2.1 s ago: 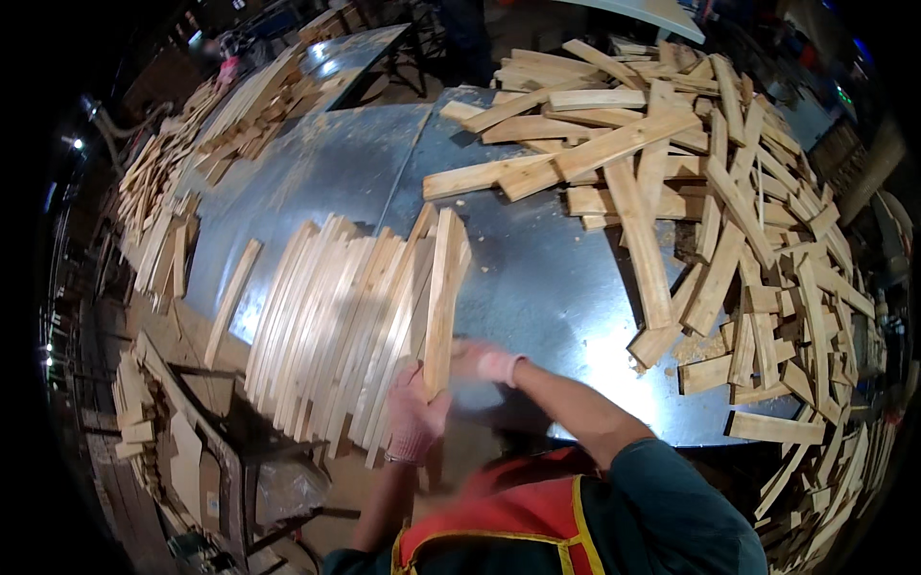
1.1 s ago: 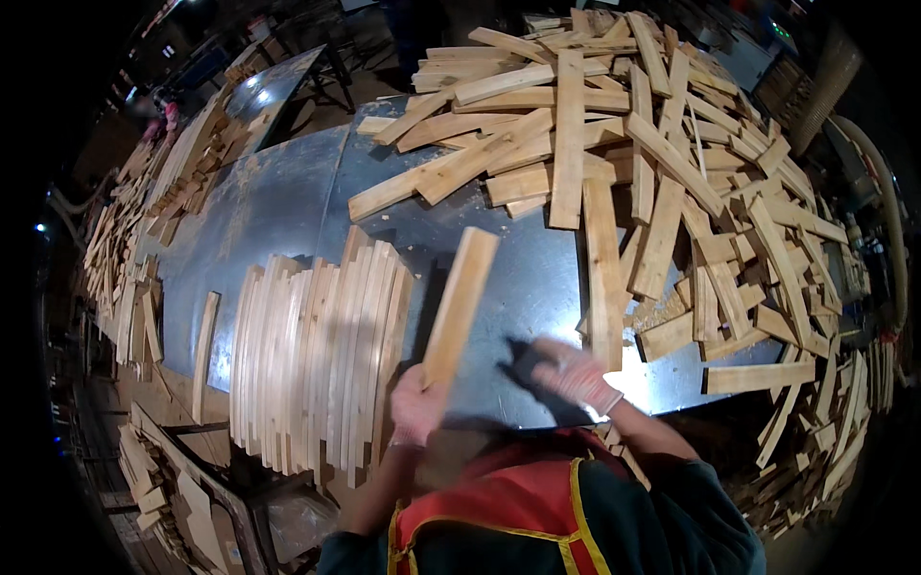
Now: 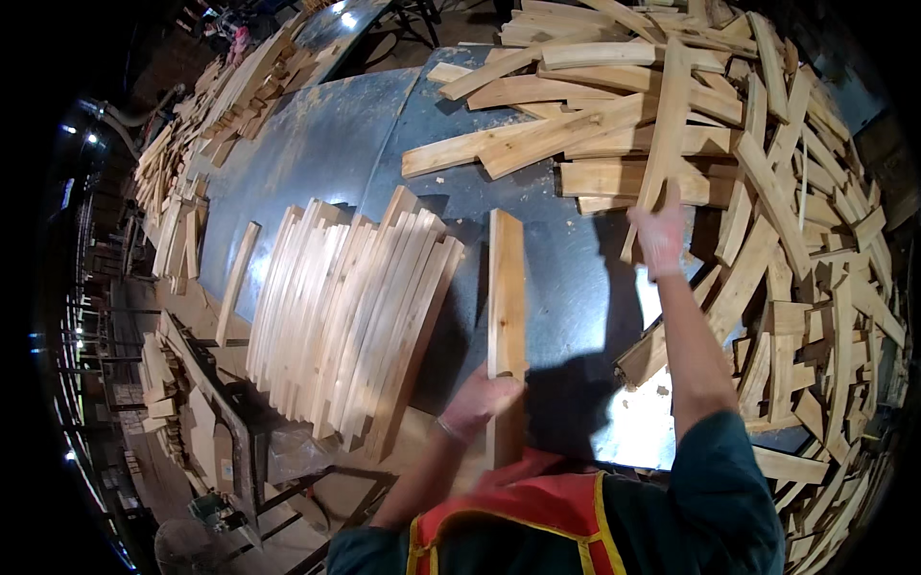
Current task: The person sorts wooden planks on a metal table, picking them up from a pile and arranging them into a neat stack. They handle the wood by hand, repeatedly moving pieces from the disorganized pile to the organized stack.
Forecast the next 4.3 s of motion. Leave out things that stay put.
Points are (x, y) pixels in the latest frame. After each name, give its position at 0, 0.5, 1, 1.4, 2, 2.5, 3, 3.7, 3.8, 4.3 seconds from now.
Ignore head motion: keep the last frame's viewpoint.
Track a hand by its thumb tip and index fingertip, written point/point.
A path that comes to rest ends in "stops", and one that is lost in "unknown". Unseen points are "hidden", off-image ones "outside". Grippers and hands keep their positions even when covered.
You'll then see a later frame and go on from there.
long knotty wooden plank: (505, 331) (503, 335) (520, 361) (791, 339) hidden hidden hidden hidden hidden hidden
pale wooden plank: (662, 144) (456, 369) (416, 363) (555, 393) (555, 393) (555, 393) (555, 393) hidden hidden hidden
light wooden plank: (666, 331) (666, 331) (666, 331) (666, 331) (666, 331) (665, 330) (537, 343) (450, 373) stops
light wooden plank: (741, 273) (741, 273) (741, 273) (741, 273) (741, 273) (741, 273) (741, 273) (644, 351) (638, 356) (484, 335)
wide knotty wooden plank: hidden hidden hidden hidden (781, 338) (781, 338) (781, 338) (775, 308) (773, 311) (662, 364)
pale wooden plank: (842, 359) (842, 359) (842, 359) (842, 359) (842, 359) (835, 308) hidden hidden hidden hidden
left hand: (515, 385)/(521, 363) (480, 414)/(473, 384) (417, 401)/(408, 371) (566, 411)/(577, 370) (663, 420)/(679, 399) (616, 431)/(632, 392) (509, 402)/(513, 387) (571, 407)/(564, 357) (578, 404)/(574, 357) (441, 403)/(431, 371)
right hand: (630, 216)/(665, 184) (478, 389)/(490, 369) (527, 382)/(525, 385) (739, 383)/(742, 342) unknown

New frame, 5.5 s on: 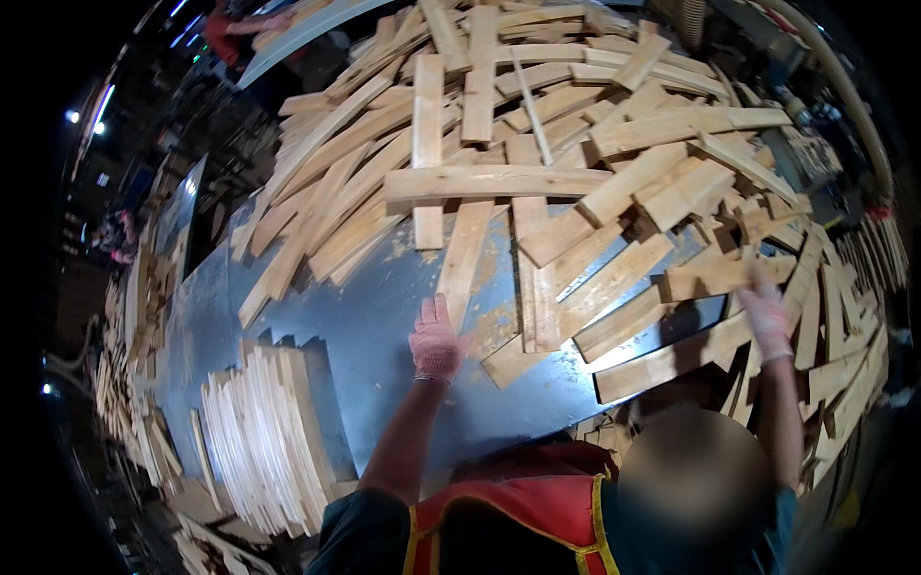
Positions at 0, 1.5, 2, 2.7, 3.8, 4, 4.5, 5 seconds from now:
tan wooden plank: (462, 266) (317, 408) hidden hidden hidden hidden hidden hidden
long pale wooden plank: (497, 183) (322, 401) (316, 429) (316, 429) hidden hidden hidden hidden
thick wooden plank: (427, 151) (427, 151) (407, 176) (409, 151) hidden hidden hidden hidden
long wooden plank: hidden (487, 287) (487, 287) (470, 297) (322, 405) (313, 399) hidden hidden
light wooden plank: (676, 359) (676, 359) (676, 359) (676, 359) (689, 362) (678, 355) (607, 330) (489, 356)
tan wooden plank: hidden hidden hidden hidden (728, 278) (728, 278) (728, 278) (599, 346)
left hand: (465, 337)/(435, 297) (349, 466)/(336, 451) (406, 454)/(376, 430) (425, 383)/(420, 362) (346, 458)/(323, 443) (374, 433)/(353, 412) (545, 399)/(545, 361) (469, 421)/(477, 404)
right hand: (737, 292)/(750, 270) (442, 362)/(434, 352) (415, 247)/(411, 238) (455, 238)/(439, 219) (611, 379)/(639, 359) (691, 348)/(701, 351) (681, 311)/(681, 309) (562, 403)/(562, 392)

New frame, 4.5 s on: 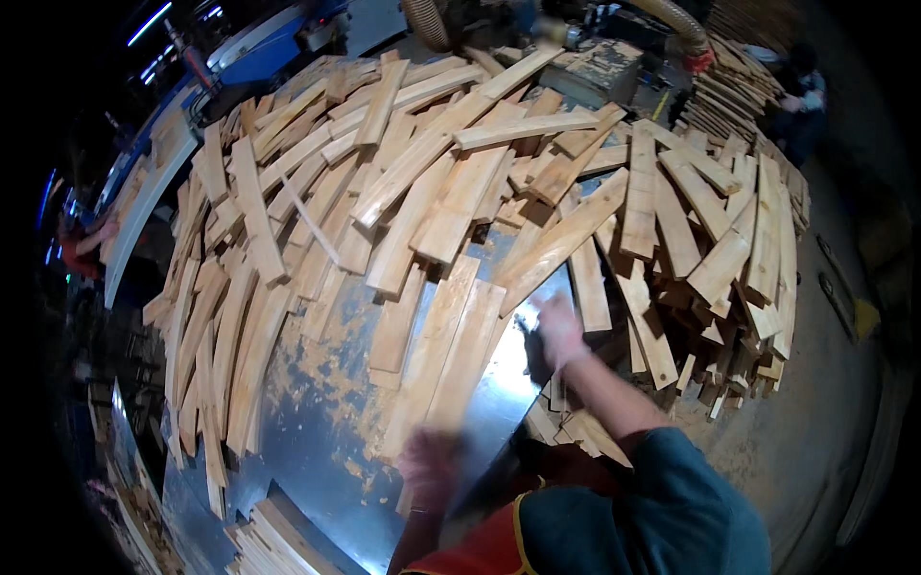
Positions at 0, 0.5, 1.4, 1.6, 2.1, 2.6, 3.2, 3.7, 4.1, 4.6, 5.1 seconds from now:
light wooden plank: (460, 374) (362, 460) (283, 536) (283, 514) hidden hidden hidden hidden hidden hidden hidden
tan wooden plank: (564, 244) (460, 393) hidden hidden hidden hidden hidden hidden hidden hidden hidden
long wooden plank: (429, 359) (429, 359) (429, 359) (429, 359) (429, 359) (429, 359) (429, 359) (381, 435) (331, 520) (346, 556) (346, 556)
pale wooden plank: (410, 226) (410, 226) (410, 226) (410, 226) (423, 205) (320, 395) (334, 546) (331, 555) hidden hidden hidden
wide wooden plank: (460, 198) (460, 198) (460, 198) (474, 201) (474, 213) (359, 394) (370, 487) (362, 479) (342, 529) (357, 537) hidden
brownish wooden plank: hidden hidden hidden hidden hidden hidden hidden hidden hidden (345, 550) (343, 574)
left hand: (459, 453)/(432, 426) (401, 507)/(401, 490) (335, 508)/(299, 499) (368, 360)/(350, 345) (426, 274)/(427, 262) (409, 501)/(392, 480) outside (402, 532)/(360, 524) (390, 566)/(373, 568) outside outside
right hand: (532, 306)/(534, 301) (469, 452)/(465, 442) (518, 254)/(512, 258) (516, 196)/(510, 211) (475, 207)/(485, 212) (382, 441)/(385, 425) (421, 453)/(422, 437) (376, 447)/(358, 407) (357, 537)/(336, 514) (377, 527)/(365, 519) (408, 541)/(409, 536)

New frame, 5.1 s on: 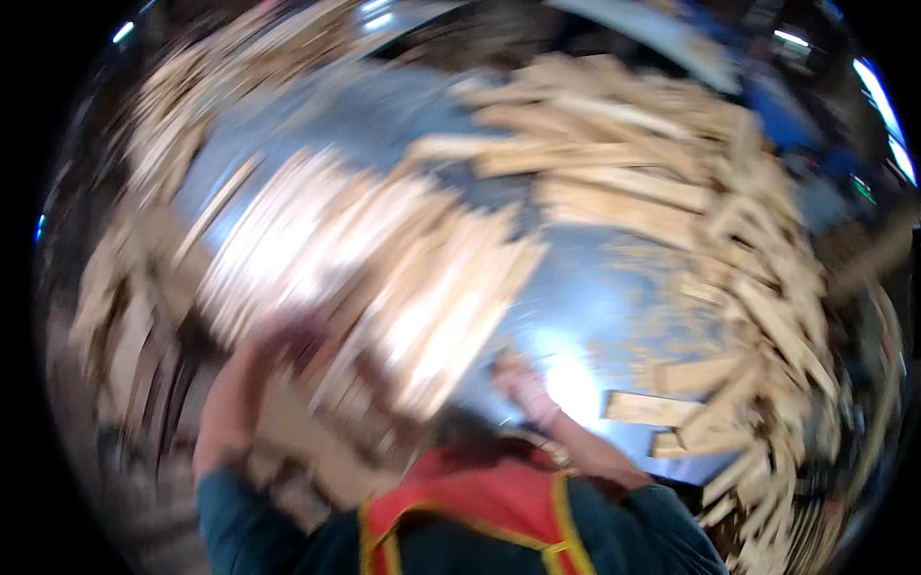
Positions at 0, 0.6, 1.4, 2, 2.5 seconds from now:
brownish wooden plank: (371, 280) (329, 228) (300, 261) stops
yellowish wooden plank: hidden (419, 281) (421, 254) (446, 246) (322, 218)
left hand: (324, 305)/(333, 302) (268, 292)/(272, 290) (398, 322)/(383, 303) (411, 312)/(397, 287) (314, 211)/(305, 196)
right hand: (500, 382)/(501, 381) (510, 331)/(524, 315) (451, 186)/(453, 177) (477, 176)/(477, 174) (553, 293)/(571, 281)

